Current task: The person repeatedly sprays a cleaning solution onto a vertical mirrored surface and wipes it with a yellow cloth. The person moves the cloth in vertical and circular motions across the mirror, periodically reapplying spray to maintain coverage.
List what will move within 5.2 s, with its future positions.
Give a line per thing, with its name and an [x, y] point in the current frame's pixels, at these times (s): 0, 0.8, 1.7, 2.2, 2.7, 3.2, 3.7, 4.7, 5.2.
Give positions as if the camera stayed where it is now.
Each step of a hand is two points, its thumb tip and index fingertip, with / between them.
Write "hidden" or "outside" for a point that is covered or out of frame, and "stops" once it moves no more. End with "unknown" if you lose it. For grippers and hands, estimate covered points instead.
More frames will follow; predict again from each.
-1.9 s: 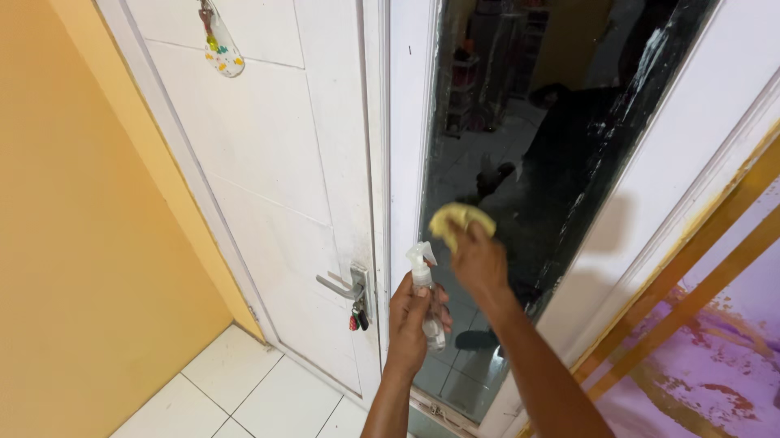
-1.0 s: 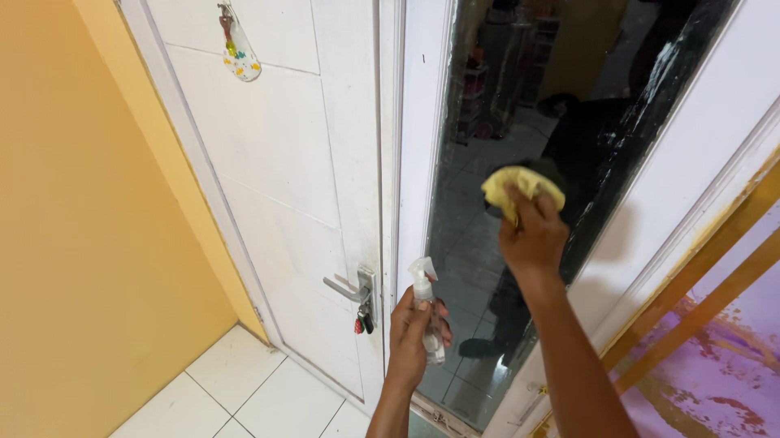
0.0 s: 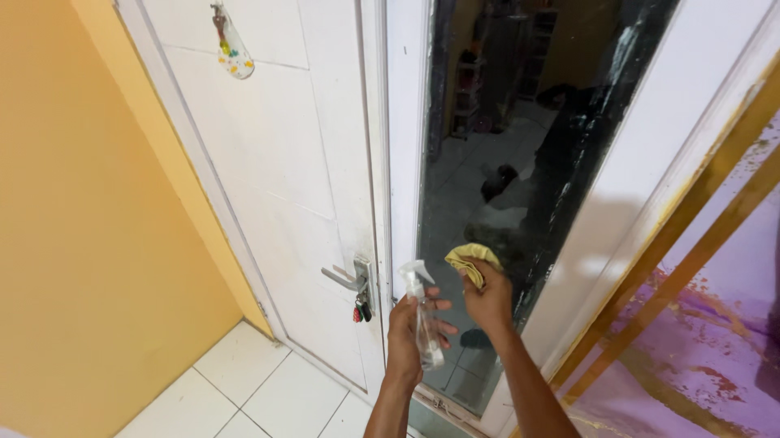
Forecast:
yellow cloth: [473, 262] [437, 287] [411, 290] [427, 271] [415, 252] [441, 168] [427, 234] [432, 194] [431, 216]
small clear spray bottle: [422, 316] [444, 324] [472, 354] [477, 353] [485, 340] [493, 323] [491, 339] [488, 341] [488, 346]
left hand: [409, 297]/[435, 290] [441, 310]/[449, 295] [403, 288]/[408, 283] [410, 263]/[436, 272] [407, 248]/[405, 243] [441, 197]/[447, 166] [425, 252]/[432, 227] [429, 227]/[438, 192] [430, 242]/[439, 209]
right hand: [466, 270]/[467, 254] [456, 306]/[468, 279] [454, 325]/[461, 312] [455, 329]/[466, 323] [482, 323]/[482, 302] [492, 299]/[490, 291] [487, 315]/[488, 303] stops

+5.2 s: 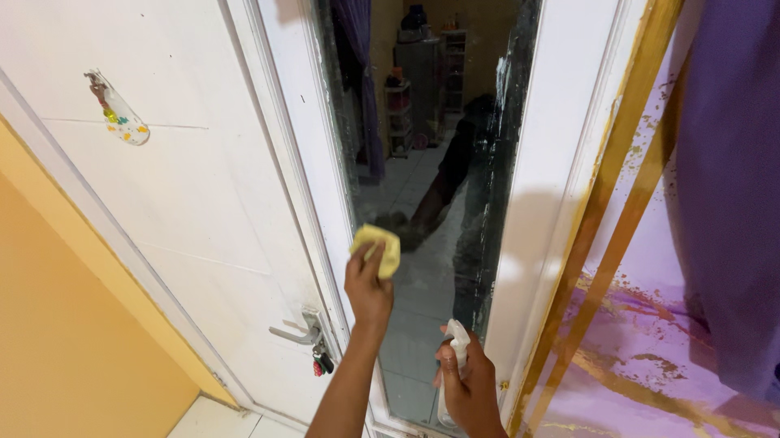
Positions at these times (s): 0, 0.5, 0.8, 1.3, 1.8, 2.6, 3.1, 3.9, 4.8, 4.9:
yellow cloth: [377, 249] [389, 288] [389, 221] [395, 284] [404, 261] [414, 289] [411, 227] [426, 269] [429, 293] [426, 270]
small clear spray bottle: [452, 372] [455, 376] [462, 379] [456, 368] [466, 336] [464, 356] [467, 363] [472, 364] stops
left hand: [380, 275]/[382, 242] [385, 310]/[394, 278] [386, 248]/[397, 216] [392, 308]/[402, 279] [398, 292]/[410, 257] [409, 315]/[423, 280] [409, 257]/[419, 221] [422, 295]/[434, 263] [424, 315]/[437, 286] [421, 296]/[435, 266]
right hand: [445, 347]/[443, 332] [458, 351]/[447, 337] [469, 353]/[454, 338] [463, 350]/[451, 324] [480, 313]/[461, 292] [479, 333]/[454, 315] [480, 337]/[456, 319] [487, 342]/[461, 321] stops

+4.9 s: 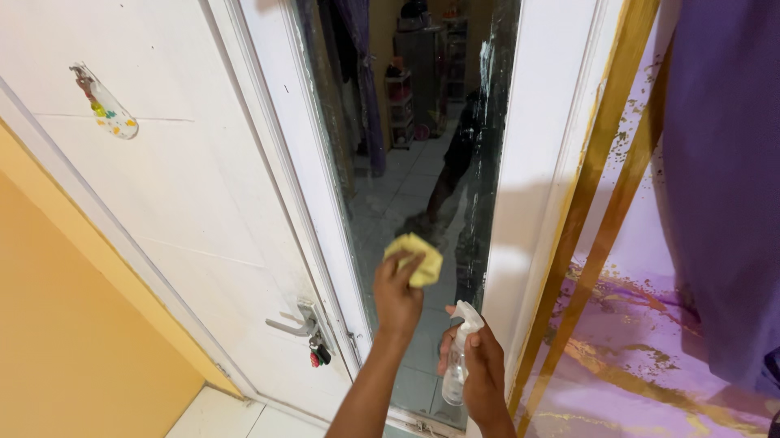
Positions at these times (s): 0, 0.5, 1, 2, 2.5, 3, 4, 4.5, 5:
yellow cloth: [413, 259] [422, 279] [414, 233] [429, 300] [420, 257] [430, 261] [446, 277] [450, 231] [458, 262]
small clear spray bottle: [459, 353] [468, 356] [476, 354] [478, 348] [481, 343] [482, 341] [492, 351] stops
left hand: [410, 285]/[422, 255] [422, 304]/[430, 270] [415, 263]/[422, 225] [432, 318]/[437, 291] [425, 283]/[427, 249] [434, 288]/[436, 252] [450, 294]/[450, 266] [454, 255]/[453, 222] [458, 284]/[462, 253]
right hand: [475, 330]/[450, 311] [483, 330]/[457, 311] [492, 330]/[466, 309] [493, 325]/[467, 306] [495, 322]/[472, 302] [495, 317]/[472, 298] [508, 327]/[484, 307] stops

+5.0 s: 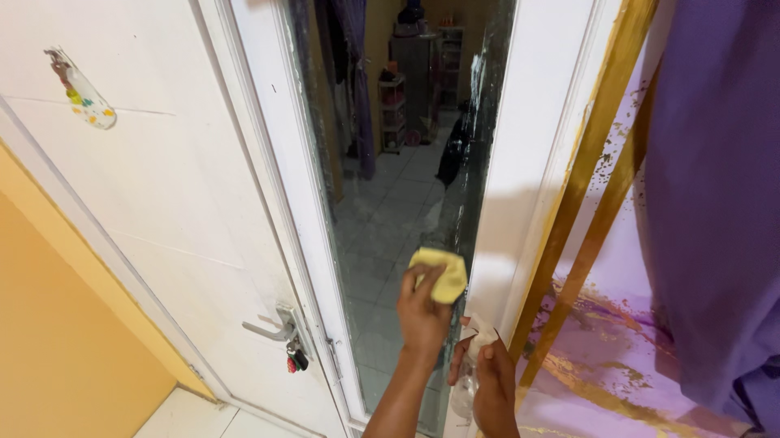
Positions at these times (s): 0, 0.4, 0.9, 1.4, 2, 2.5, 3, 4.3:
yellow cloth: [439, 274] [432, 254] [423, 273] [430, 300] [428, 267] [429, 257] [431, 299] [441, 296]
small clear spray bottle: [472, 366] [465, 366] [443, 362] [449, 361] [454, 369] [454, 365] [466, 364] [475, 380]
left hand: [439, 296]/[443, 265] [426, 282]/[438, 245] [417, 296]/[430, 267] [431, 318]/[435, 295] [424, 289]/[432, 264] [424, 281]/[434, 251] [428, 317]/[437, 292] [443, 317]/[445, 293]
right hand: [487, 344]/[465, 320] [483, 342]/[460, 319] [461, 343]/[442, 319] [468, 341]/[447, 317] [470, 345]/[452, 319] [471, 342]/[452, 315] [483, 341]/[462, 314] [493, 357]/[465, 332]

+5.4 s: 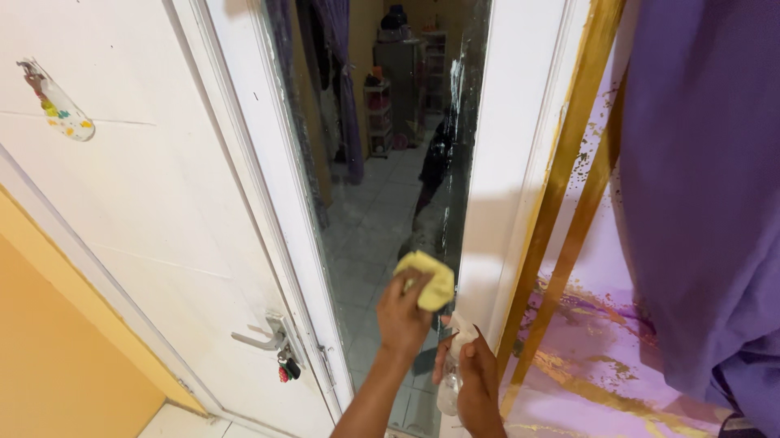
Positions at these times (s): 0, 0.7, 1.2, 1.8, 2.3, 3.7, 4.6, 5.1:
yellow cloth: [425, 280] [411, 292] [405, 287] [379, 274] [374, 254] [370, 253] [350, 248] [339, 293]
small clear spray bottle: [455, 364] [454, 360] [443, 355] [408, 366] [403, 373] [382, 366] [357, 359] [353, 352]
left hand: [422, 298]/[430, 274] [410, 306]/[416, 287] [399, 305]/[408, 283] [377, 293]/[382, 271] [371, 274]/[377, 253] [366, 274]/[372, 250] [343, 266]/[351, 245] [337, 308]/[341, 289]
right hand: [469, 338]/[444, 319] [470, 336]/[444, 317] [460, 332]/[439, 312] [424, 345]/[409, 322] [421, 353]/[408, 329] [395, 348]/[390, 326] [361, 345]/[372, 323] [359, 338]/[369, 319]

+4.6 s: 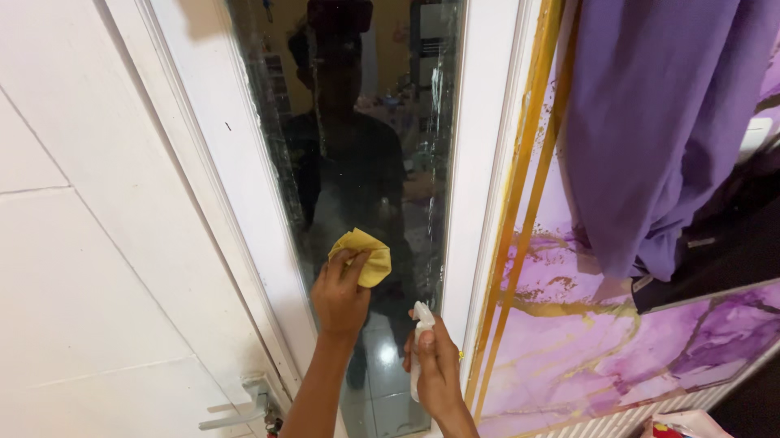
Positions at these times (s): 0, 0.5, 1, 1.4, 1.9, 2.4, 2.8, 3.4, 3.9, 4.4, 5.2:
yellow cloth: [361, 257] [353, 308] [339, 266] [325, 291] [329, 280] [339, 305] [352, 238] [358, 238] [360, 293] [366, 289] [353, 313]
small clear spray bottle: [420, 350] [417, 345] [411, 353] [401, 357] [383, 376] [383, 378] [378, 375] [375, 375] [378, 369] stops
left hand: [357, 277]/[364, 252] [353, 324]/[356, 302] [341, 281]/[343, 262] [326, 302]/[328, 285] [326, 301]/[330, 275] [334, 327]/[342, 297] [347, 266]/[354, 236] [351, 260]/[360, 237] [353, 308]/[363, 290] [356, 307]/[365, 287] [342, 326]/[355, 309]
right hand: [428, 333]/[410, 317] [427, 327]/[409, 313] [419, 334]/[406, 317] [412, 338]/[400, 319] [390, 356]/[382, 338] [391, 360]/[389, 331] [385, 359]/[384, 330] [380, 359]/[381, 330] [385, 351]/[385, 325] stops

